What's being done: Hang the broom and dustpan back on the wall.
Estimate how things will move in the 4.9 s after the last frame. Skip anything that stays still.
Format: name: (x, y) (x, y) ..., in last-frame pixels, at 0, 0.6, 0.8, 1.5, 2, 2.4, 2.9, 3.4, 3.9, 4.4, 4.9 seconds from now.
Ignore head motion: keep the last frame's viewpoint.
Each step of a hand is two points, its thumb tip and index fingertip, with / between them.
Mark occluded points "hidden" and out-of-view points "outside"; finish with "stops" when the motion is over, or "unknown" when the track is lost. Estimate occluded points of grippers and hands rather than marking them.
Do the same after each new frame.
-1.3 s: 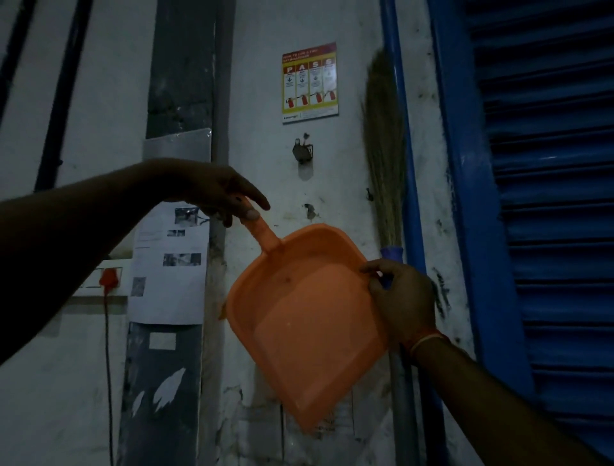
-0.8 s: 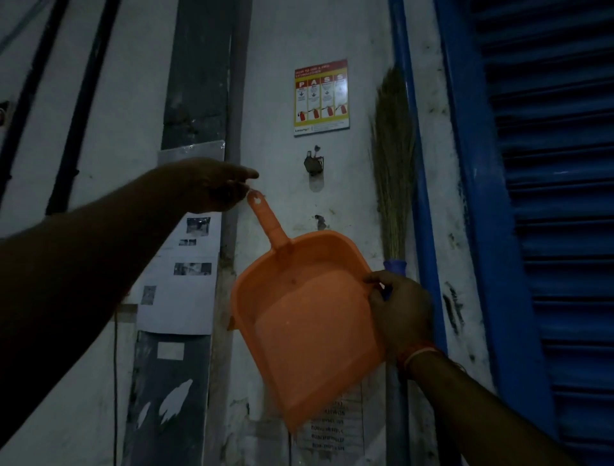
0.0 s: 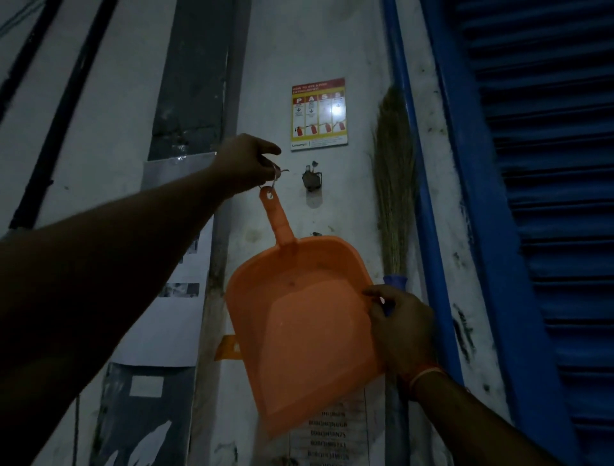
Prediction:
orange plastic dustpan: (303, 327) (311, 288) (314, 286) (315, 300) (303, 307) (294, 300) stops
grass broom with metal handle: (396, 300) (385, 283) (386, 280) (392, 299) (394, 312) (422, 308) (485, 324) outside outside outside hidden
left hand: (278, 169)/(279, 148) (310, 167)/(305, 147) (319, 167)/(310, 151) (312, 182)/(302, 163) (307, 205)/(291, 187) (368, 417)/(357, 373) outside outside outside (245, 397)/(228, 330) (363, 419)/(343, 330)
right hand: (373, 302)/(364, 286) (370, 287)/(358, 272) (375, 287)/(361, 272) (374, 303)/(365, 289) (368, 309)/(361, 296) (399, 294)/(381, 281) (469, 312)/(440, 256) outside outside outside outside

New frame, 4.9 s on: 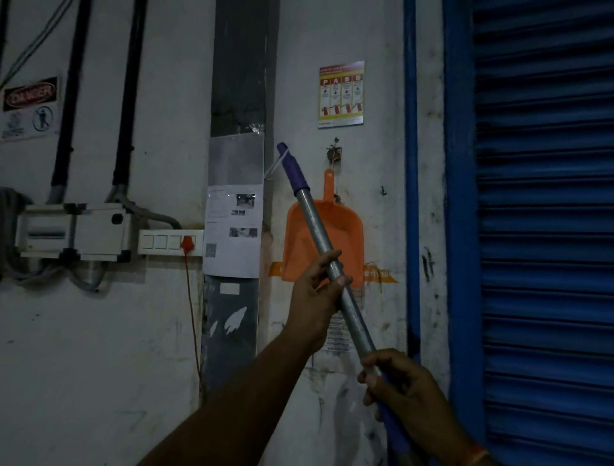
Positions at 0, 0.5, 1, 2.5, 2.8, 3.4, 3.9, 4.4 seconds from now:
grass broom with metal handle: (381, 389) (361, 387) (361, 355) (339, 268) (329, 254) (327, 244) (326, 260) (313, 309)
left hand: (349, 281)/(344, 253) (368, 317)/(376, 290) (369, 321)/(377, 294) (347, 223)/(357, 212) (336, 211)/(344, 202) (331, 196)/(338, 189) (331, 211)/(337, 202) (312, 229)/(316, 228)
right hand: (368, 376)/(363, 369) (369, 238)/(358, 217) (363, 251)/(356, 234) (349, 163)/(350, 160) (338, 156)/(339, 157) (337, 151)/(339, 153) (336, 164)/(337, 167) (347, 208)/(344, 220)

